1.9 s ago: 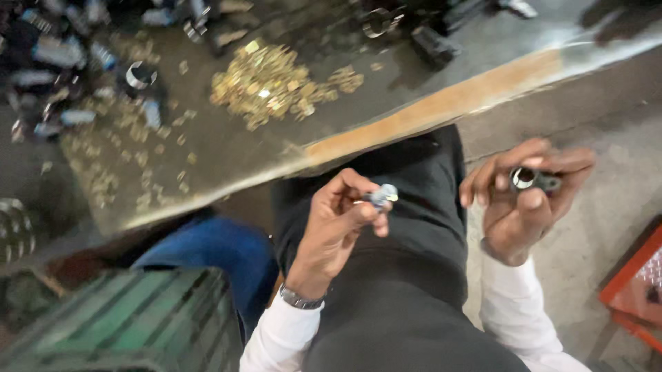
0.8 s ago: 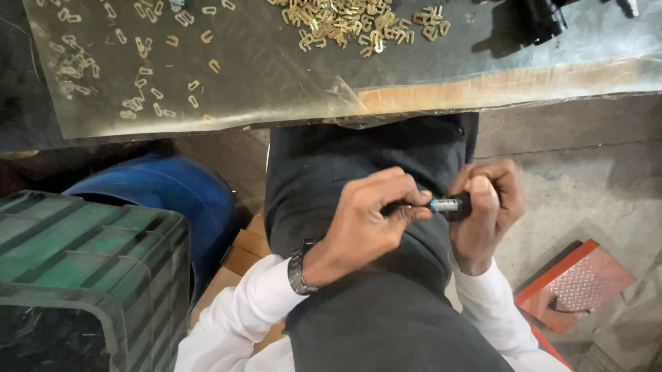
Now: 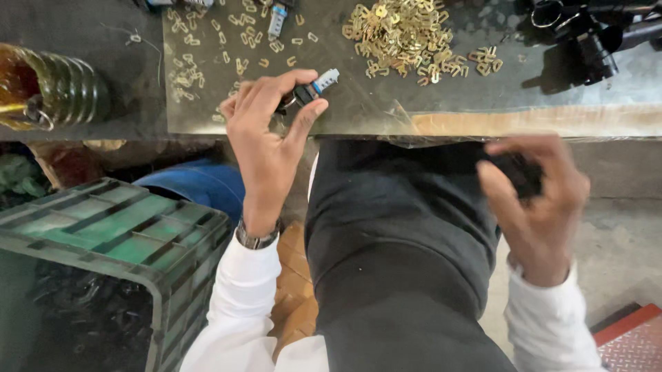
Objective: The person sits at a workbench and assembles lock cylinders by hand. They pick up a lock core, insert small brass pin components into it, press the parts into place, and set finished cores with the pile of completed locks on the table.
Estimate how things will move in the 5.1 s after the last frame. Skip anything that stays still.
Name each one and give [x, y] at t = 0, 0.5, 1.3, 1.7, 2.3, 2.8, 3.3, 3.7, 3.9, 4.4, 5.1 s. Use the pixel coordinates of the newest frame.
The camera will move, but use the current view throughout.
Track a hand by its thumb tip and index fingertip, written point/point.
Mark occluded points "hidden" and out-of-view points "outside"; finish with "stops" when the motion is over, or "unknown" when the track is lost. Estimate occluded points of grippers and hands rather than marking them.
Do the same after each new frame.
black cylindrical lock housing: [516, 172] [514, 139] [522, 192] [548, 181] [512, 203] [483, 207] [485, 204] [494, 210] [493, 205] [466, 201] [470, 206]
small silver metal insert: hidden hidden hidden [490, 186] [501, 200] [484, 199] [485, 201] [489, 210] [491, 205] [464, 203] [470, 202]
left hand: [329, 104]/[308, 79] [434, 155]/[428, 133] [494, 184]/[498, 188] [474, 193]/[477, 185] [496, 210]/[489, 191] [477, 211]/[477, 193] [482, 212]/[481, 191] [516, 226]/[530, 183] [485, 206]/[494, 168] [353, 137]/[354, 131] [458, 221]/[464, 207]
right hand: [484, 161]/[497, 151] [476, 144]/[492, 119] [529, 169]/[526, 170] [565, 179]/[553, 172] [523, 210]/[518, 193] [475, 211]/[483, 197] [480, 211]/[486, 197] [501, 215]/[501, 202] [513, 213]/[491, 194] [496, 200]/[468, 194] [478, 205]/[464, 194]

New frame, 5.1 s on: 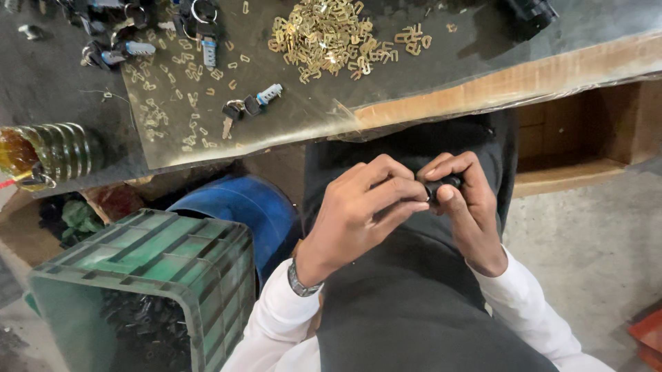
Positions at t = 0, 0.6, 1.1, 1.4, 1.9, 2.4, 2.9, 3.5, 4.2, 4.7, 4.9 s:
grey and blue lock core with keys: [259, 100] [259, 100] [259, 100] [259, 100] [259, 100] [259, 100] [259, 100] [259, 100] [262, 105] [327, 148] [383, 169]
black cylindrical lock housing: [442, 188] [445, 181] [444, 178] [439, 177] [442, 174] [442, 173] [441, 177] [440, 174] [443, 190] [430, 185] [436, 178]
small silver metal insert: [433, 185] [428, 186] [421, 181] [413, 179] [413, 179] [413, 178] [425, 182] hidden hidden hidden hidden
left hand: [421, 207]/[420, 193] [433, 196]/[418, 179] [431, 193]/[420, 172] [428, 191]/[415, 166] [427, 196]/[424, 165] [409, 186]/[407, 175] [424, 188]/[419, 167] [435, 195]/[427, 151] [268, 110]/[252, 96] [324, 161]/[315, 147] [347, 171]/[368, 164]
right hand: [447, 186]/[437, 176] [459, 181]/[447, 165] [448, 181]/[446, 168] [441, 181]/[440, 167] [452, 173]/[442, 162] [457, 169]/[444, 161] [455, 172]/[445, 163] [454, 173]/[446, 163] [459, 171]/[452, 174] [441, 158]/[439, 163] [452, 154]/[451, 159]

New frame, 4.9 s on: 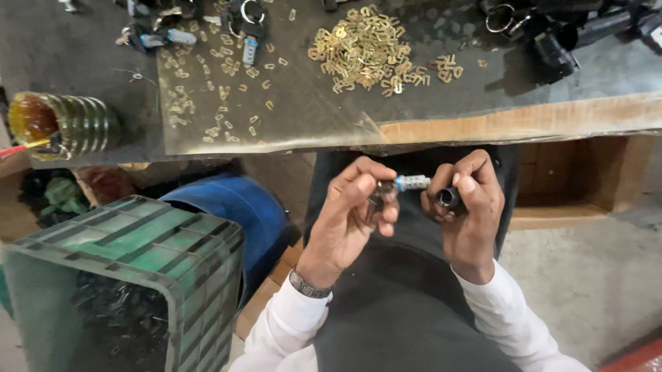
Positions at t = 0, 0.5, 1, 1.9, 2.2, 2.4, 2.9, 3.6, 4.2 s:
grey and blue lock core with keys: [401, 184] [430, 198] [438, 209] [438, 218] [442, 228] hidden hidden hidden hidden
black cylindrical lock housing: [448, 199] [454, 215] [469, 213] [467, 219] [473, 228] [487, 220] hidden hidden hidden
left hand: [366, 182]/[385, 178] [413, 202]/[426, 190] [422, 215]/[429, 237] [429, 222]/[426, 238] [434, 236]/[420, 236] [450, 231]/[441, 228] [457, 204]/[456, 159] [475, 60]/outside [487, 97]/outside
right hand: [467, 178]/[464, 183] [465, 197]/[452, 181] [460, 205]/[457, 195] [489, 199]/[485, 206] [472, 203]/[475, 218] [479, 199]/[484, 215] [614, 198]/[621, 193] [516, 101]/outside [538, 122]/outside

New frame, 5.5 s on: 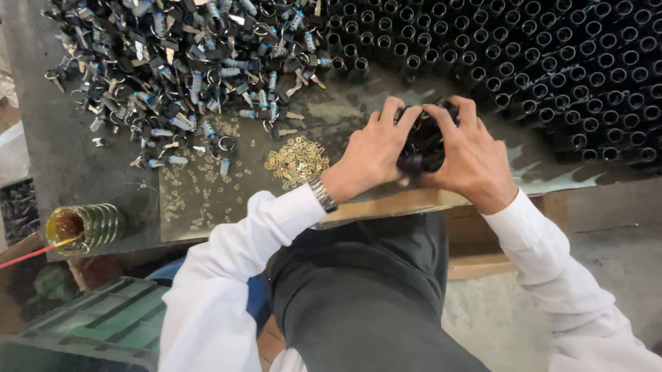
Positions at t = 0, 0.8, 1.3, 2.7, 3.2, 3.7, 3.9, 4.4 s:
bunch of black assembled locks with keys: [424, 139] [453, 148] [532, 259] hidden hidden hidden hidden hidden
open brown cardboard box: [484, 240] [484, 240] [484, 240] [526, 242] [532, 231] [595, 206] stops
left hand: [401, 178]/[417, 108] [442, 175]/[455, 111] [519, 282]/[547, 226] [380, 269]/[386, 253] [396, 274]/[404, 256] [404, 271]/[412, 255] [395, 268]/[403, 252] [393, 264]/[396, 255]
right hand: [417, 181]/[430, 109] [445, 156]/[471, 114] [504, 255]/[541, 217] [463, 245]/[472, 233] [485, 254]/[492, 244] [454, 192]/[461, 183] [452, 178]/[458, 170] [455, 203]/[460, 195]

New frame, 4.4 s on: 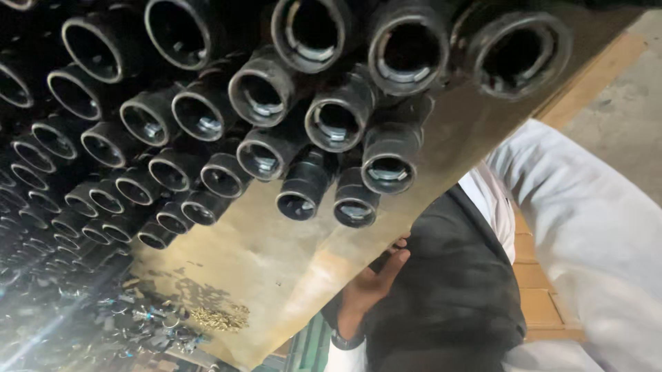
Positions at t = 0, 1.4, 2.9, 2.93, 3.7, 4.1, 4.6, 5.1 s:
open brown cardboard box: [590, 81] [465, 157] [480, 126] stops
grey and blue lock core with keys: hidden hidden [357, 301] [358, 304] [347, 275] [336, 277] [324, 279] [318, 297]
left hand: [406, 253]/[403, 238] [346, 366]/[332, 360] [260, 339]/[241, 341] [263, 333]/[241, 335] [298, 323]/[279, 327] [292, 328]/[284, 337] [274, 315]/[261, 322] [268, 322]/[256, 328]
right hand: [430, 80]/[431, 52] [415, 133]/[394, 115] [363, 309]/[351, 301] [363, 310]/[351, 303] [354, 285]/[343, 272] [342, 287]/[331, 273] [331, 290]/[322, 276] [323, 306]/[322, 294]

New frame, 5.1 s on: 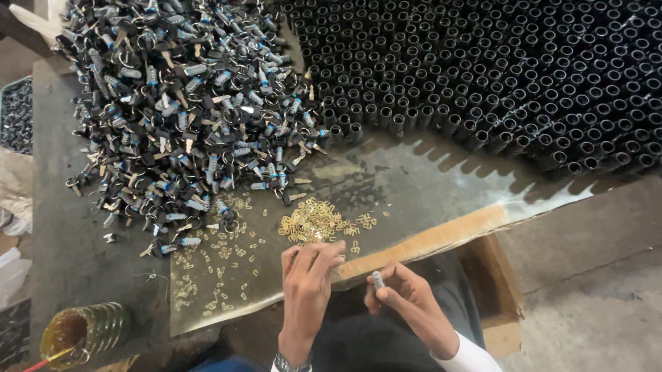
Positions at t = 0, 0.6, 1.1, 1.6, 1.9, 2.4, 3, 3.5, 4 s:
grey and blue lock core with keys: [379, 281] [379, 286] [382, 285] [379, 300] [379, 300] [380, 308] [348, 309] [334, 297] [373, 315]
small brass clip: hidden [339, 267] [351, 281] [365, 295] [364, 296] hidden hidden hidden hidden
black cylindrical lock housing: hidden hidden hidden hidden hidden hidden hidden [383, 183] [422, 298]
left hand: [333, 263]/[341, 251] [338, 274]/[338, 264] [358, 293]/[357, 288] [358, 299]/[354, 290] [360, 299]/[355, 291] [369, 313]/[363, 292] [354, 312]/[353, 299] [330, 303]/[342, 284] [366, 322]/[363, 314]
right hand: [381, 288]/[378, 285] [387, 292]/[374, 289] [389, 290]/[381, 290] [384, 306]/[379, 300] [385, 306]/[380, 302] [387, 319]/[386, 313] [359, 138]/[375, 120] [385, 195]/[393, 173] [425, 304]/[416, 272]

